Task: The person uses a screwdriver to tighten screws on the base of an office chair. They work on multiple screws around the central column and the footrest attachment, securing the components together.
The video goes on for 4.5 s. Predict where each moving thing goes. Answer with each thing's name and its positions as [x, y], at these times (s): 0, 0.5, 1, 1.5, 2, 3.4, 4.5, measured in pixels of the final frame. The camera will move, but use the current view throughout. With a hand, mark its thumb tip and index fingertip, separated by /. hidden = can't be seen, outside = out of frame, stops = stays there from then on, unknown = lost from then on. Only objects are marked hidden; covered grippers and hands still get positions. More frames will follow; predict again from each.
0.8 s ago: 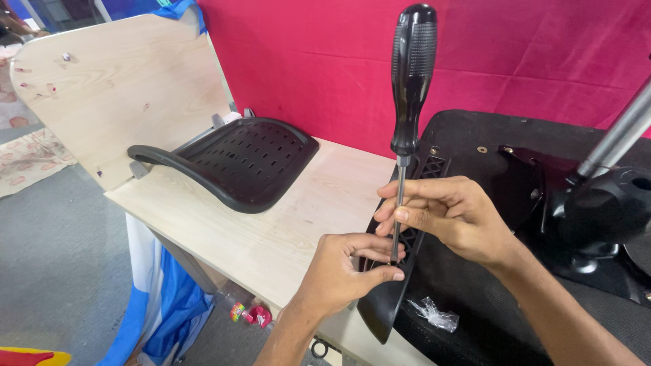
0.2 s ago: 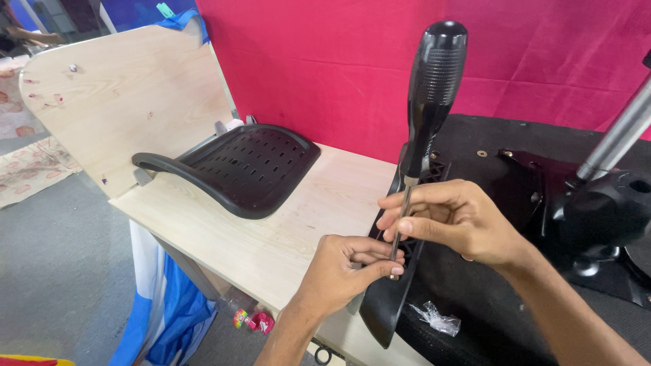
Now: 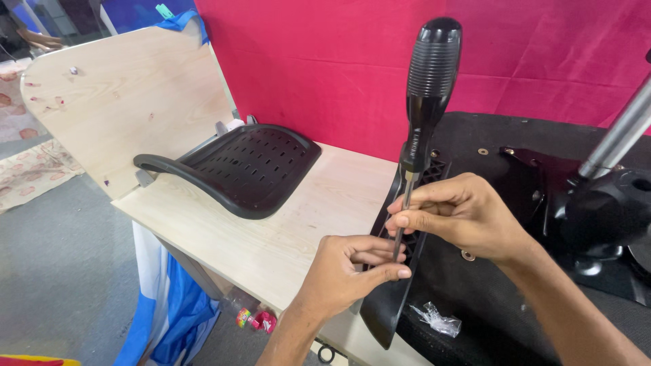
black-handled screwdriver: [417, 142] [418, 146] [435, 147] [423, 143] [443, 151] [425, 132] [419, 144]
left hand: [403, 272]/[401, 252] [400, 267]/[397, 249] [396, 262]/[397, 247] [400, 260]/[400, 247] [401, 260]/[400, 247] [395, 289]/[388, 256] [399, 258]/[395, 240]
right hand: [405, 217]/[394, 209] [412, 220]/[401, 212] [418, 219]/[404, 212] [417, 218]/[403, 207] [421, 229]/[406, 215] [415, 189]/[400, 174] [402, 216]/[399, 208]

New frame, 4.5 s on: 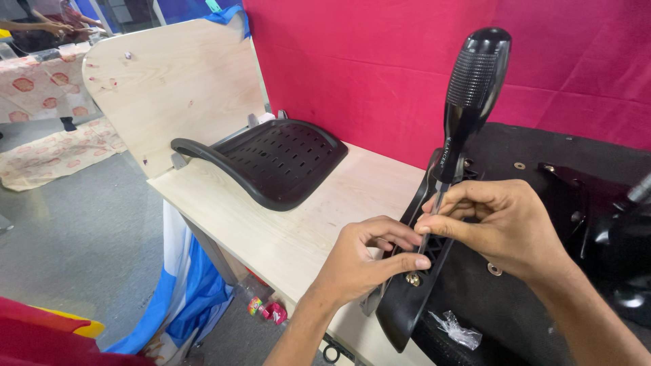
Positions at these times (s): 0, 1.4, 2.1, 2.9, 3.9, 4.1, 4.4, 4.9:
black-handled screwdriver: [455, 150] [466, 159] [468, 157] [467, 158] [472, 159] [479, 165] [465, 162] [472, 163]
left hand: [423, 264]/[420, 246] [425, 254]/[435, 238] [431, 260]/[435, 236] [432, 256]/[439, 241] [429, 253]/[438, 234] [431, 259]/[437, 241] stops
right hand: [430, 221]/[427, 213] [454, 222]/[438, 199] [448, 216]/[441, 210] [452, 217]/[439, 216] [454, 218]/[445, 209] [445, 224]/[440, 213] [449, 221]/[446, 218] [450, 222]/[451, 221]

